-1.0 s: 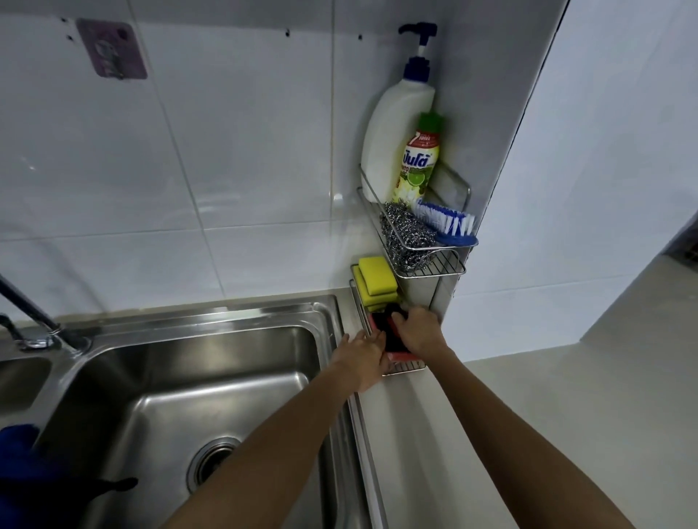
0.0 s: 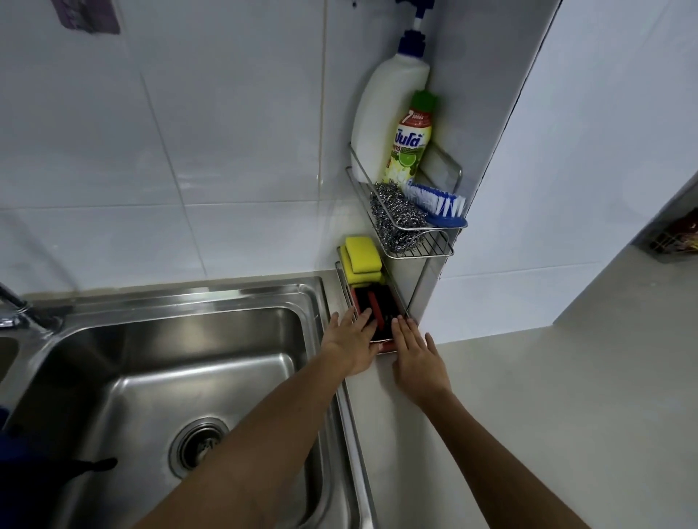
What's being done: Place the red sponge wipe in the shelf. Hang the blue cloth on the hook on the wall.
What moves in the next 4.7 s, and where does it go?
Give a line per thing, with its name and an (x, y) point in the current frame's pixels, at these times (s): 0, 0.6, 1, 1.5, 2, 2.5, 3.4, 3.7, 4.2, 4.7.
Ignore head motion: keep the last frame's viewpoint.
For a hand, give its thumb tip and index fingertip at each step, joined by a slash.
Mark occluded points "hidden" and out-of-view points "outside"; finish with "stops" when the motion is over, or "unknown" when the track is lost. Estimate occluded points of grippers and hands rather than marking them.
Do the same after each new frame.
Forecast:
blue and black cloth: (31, 474) (31, 474) (31, 474) outside outside outside (87, 231) (88, 209) (102, 215) (122, 235)
left hand: (379, 342)/(374, 315) (173, 375)/(170, 337) outside/(5, 397) outside/(27, 449) outside/(22, 442) outside (57, 175)/(76, 186) (61, 162)/(83, 171) (69, 177)/(89, 183) (64, 243)/(80, 251)
right hand: (397, 352)/(396, 317) (224, 387)/(238, 352) (85, 454)/(108, 410) (93, 471)/(119, 459) (77, 458)/(89, 450) (40, 344)/(23, 348) (61, 23)/(85, 56) (83, 21)/(95, 52) (99, 44)/(110, 77) (149, 186)/(155, 189)

